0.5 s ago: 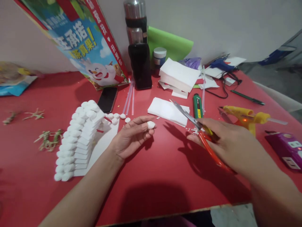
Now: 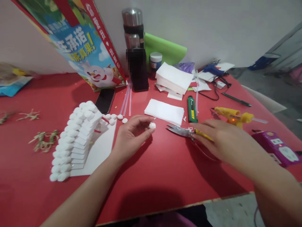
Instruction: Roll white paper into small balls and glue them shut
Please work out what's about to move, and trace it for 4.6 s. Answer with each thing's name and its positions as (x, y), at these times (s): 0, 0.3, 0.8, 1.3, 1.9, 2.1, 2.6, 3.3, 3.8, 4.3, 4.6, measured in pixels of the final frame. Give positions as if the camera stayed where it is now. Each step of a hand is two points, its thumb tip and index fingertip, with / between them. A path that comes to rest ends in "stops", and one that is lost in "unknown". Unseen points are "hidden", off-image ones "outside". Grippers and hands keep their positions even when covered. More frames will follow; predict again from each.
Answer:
small white paper ball: (152, 126) (150, 125) (153, 125) (152, 126) (155, 129) (146, 124) (130, 114) (131, 118) (129, 118) hidden hidden
left hand: (154, 129)/(153, 122) (153, 128)/(151, 124) (152, 129)/(152, 122) (150, 128)/(154, 120) (157, 133)/(161, 126) (154, 131)/(160, 127) (129, 115)/(132, 113) (130, 118)/(133, 119) (127, 118)/(134, 112) (142, 123)/(145, 124) (139, 123)/(144, 123)
right hand: (195, 134)/(188, 129) (151, 119)/(153, 126) (152, 129)/(152, 130) (153, 124)/(156, 129) (152, 129)/(161, 133) (152, 129)/(157, 135) (160, 118)/(158, 119) (151, 130)/(147, 119) (146, 134)/(144, 119) (182, 133)/(185, 131) (193, 133)/(198, 134)

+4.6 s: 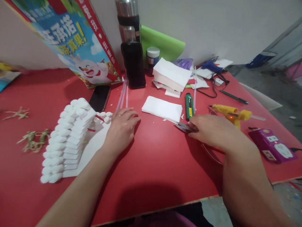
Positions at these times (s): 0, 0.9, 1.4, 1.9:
scissors with yellow and red handles: (199, 133) (215, 136) stops
left hand: (135, 121)/(141, 122) (143, 125)/(147, 122) stops
right hand: (191, 132)/(195, 132) (169, 113)/(169, 113) (172, 111)/(171, 115) (167, 114)/(167, 118)

